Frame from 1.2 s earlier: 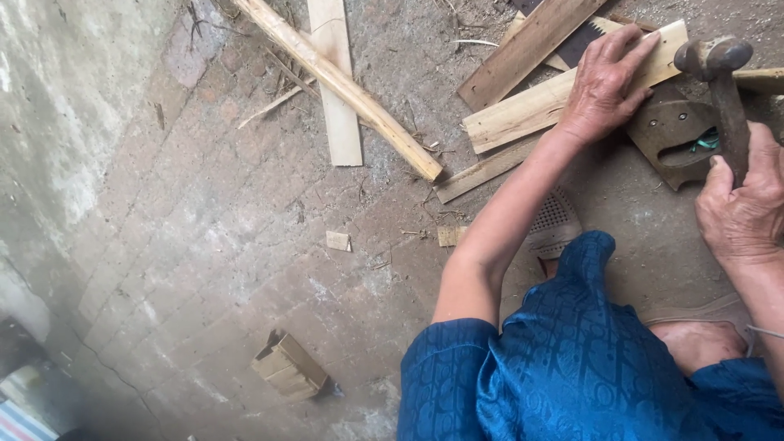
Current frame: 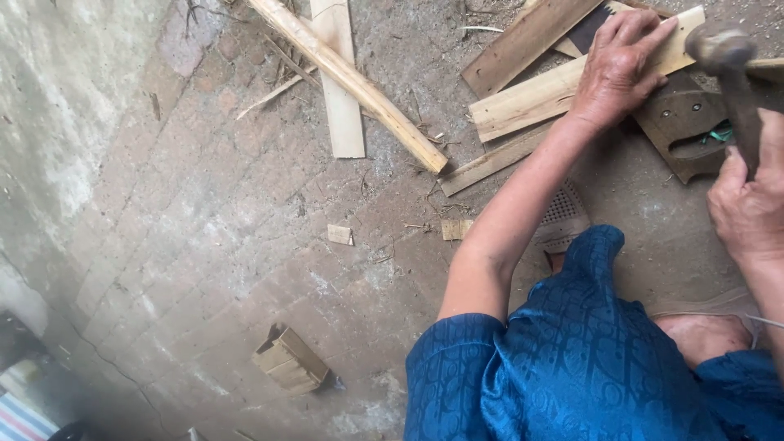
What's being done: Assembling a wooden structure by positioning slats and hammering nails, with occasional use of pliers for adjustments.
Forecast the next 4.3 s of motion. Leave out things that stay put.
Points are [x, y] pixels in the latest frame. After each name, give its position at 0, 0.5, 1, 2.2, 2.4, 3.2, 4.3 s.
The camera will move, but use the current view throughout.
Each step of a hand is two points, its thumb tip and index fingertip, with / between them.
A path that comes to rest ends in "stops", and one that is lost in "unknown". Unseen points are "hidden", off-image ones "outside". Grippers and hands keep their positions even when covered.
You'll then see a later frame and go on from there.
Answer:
hammer with wooden handle: [739, 98] [723, 101] [741, 80] [750, 177] [749, 176] [749, 107] [755, 109]
pale wooden slat with nails: [573, 83] [574, 81] [572, 79] [587, 90] [592, 95] [577, 118] [578, 110]
left hand: [659, 79]/[676, 18] [663, 79]/[677, 17] [663, 72]/[677, 12] [631, 55]/[646, 32] [637, 58]/[654, 38] [621, 99]/[605, 51] [628, 75]/[592, 32]
right hand: [741, 154]/[743, 115] [744, 149]/[740, 110] [734, 135]/[737, 100] [736, 212]/[749, 184] [735, 213]/[747, 183] [728, 127]/[739, 96] [741, 152]/[749, 122]

